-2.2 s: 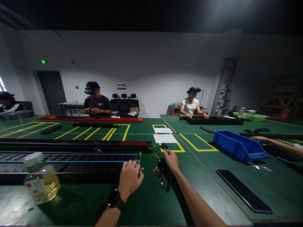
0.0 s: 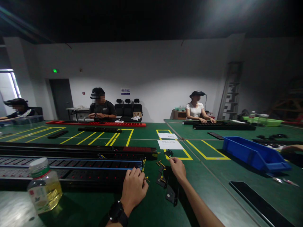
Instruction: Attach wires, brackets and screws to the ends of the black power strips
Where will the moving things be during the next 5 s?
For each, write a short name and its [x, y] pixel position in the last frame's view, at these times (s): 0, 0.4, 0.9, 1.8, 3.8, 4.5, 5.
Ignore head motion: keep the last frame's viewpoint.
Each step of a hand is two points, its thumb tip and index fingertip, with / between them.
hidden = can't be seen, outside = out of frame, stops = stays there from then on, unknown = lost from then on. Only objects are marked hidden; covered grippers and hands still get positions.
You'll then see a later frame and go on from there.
black bracket with yellow wire: [162, 179] [162, 179] [162, 179] [162, 179] [162, 179] [165, 181] [164, 172]
right hand: [171, 159]/[168, 161] [171, 159]/[168, 161] [171, 159]/[168, 161] [171, 160]/[169, 161] [167, 169]/[174, 174] [166, 184]/[164, 176] [165, 164]/[171, 170]

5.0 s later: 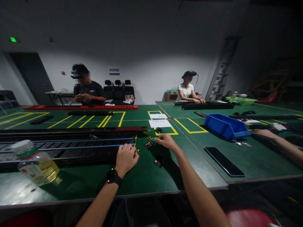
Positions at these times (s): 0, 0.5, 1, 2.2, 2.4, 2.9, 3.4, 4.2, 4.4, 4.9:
black bracket with wires: [159, 161] [156, 162] [144, 154] [139, 153] stops
right hand: [154, 139]/[158, 144] [158, 160]/[158, 158] [144, 152]/[144, 150] [141, 153]/[142, 153] [140, 152]/[142, 153] [140, 152]/[142, 153] [151, 140]/[149, 139] [148, 145]/[147, 144] [148, 145]/[146, 145] [148, 136]/[147, 136]

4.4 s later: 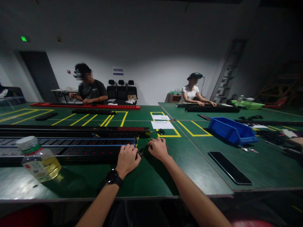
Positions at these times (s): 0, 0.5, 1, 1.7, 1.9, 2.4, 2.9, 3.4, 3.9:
black bracket with yellow wire: [150, 146] [150, 144] [149, 144] hidden hidden hidden [149, 145] [151, 144] [157, 143]
left hand: [137, 154]/[137, 154] [137, 154]/[137, 154] [137, 150]/[137, 149] [142, 153]/[143, 152] [141, 153]/[143, 152] [141, 153]/[142, 155] [135, 148]/[137, 150] [133, 145]/[135, 144] [138, 143]/[139, 145]
right hand: [150, 146]/[148, 146] [151, 137]/[149, 137] [150, 137]/[150, 135] [144, 149]/[145, 147] [144, 150]/[144, 147] [143, 151]/[143, 147] [147, 137]/[148, 141] [148, 138]/[150, 141] [147, 138]/[151, 142]

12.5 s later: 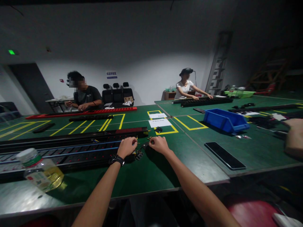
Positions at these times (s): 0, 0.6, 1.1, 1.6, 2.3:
black bracket with yellow wire: [147, 144] [152, 145] [147, 147] [143, 147] [142, 149]
right hand: [150, 142]/[150, 144] [151, 149]/[153, 147] [146, 148]/[146, 148] [144, 149]/[141, 148] [148, 149]/[140, 151]

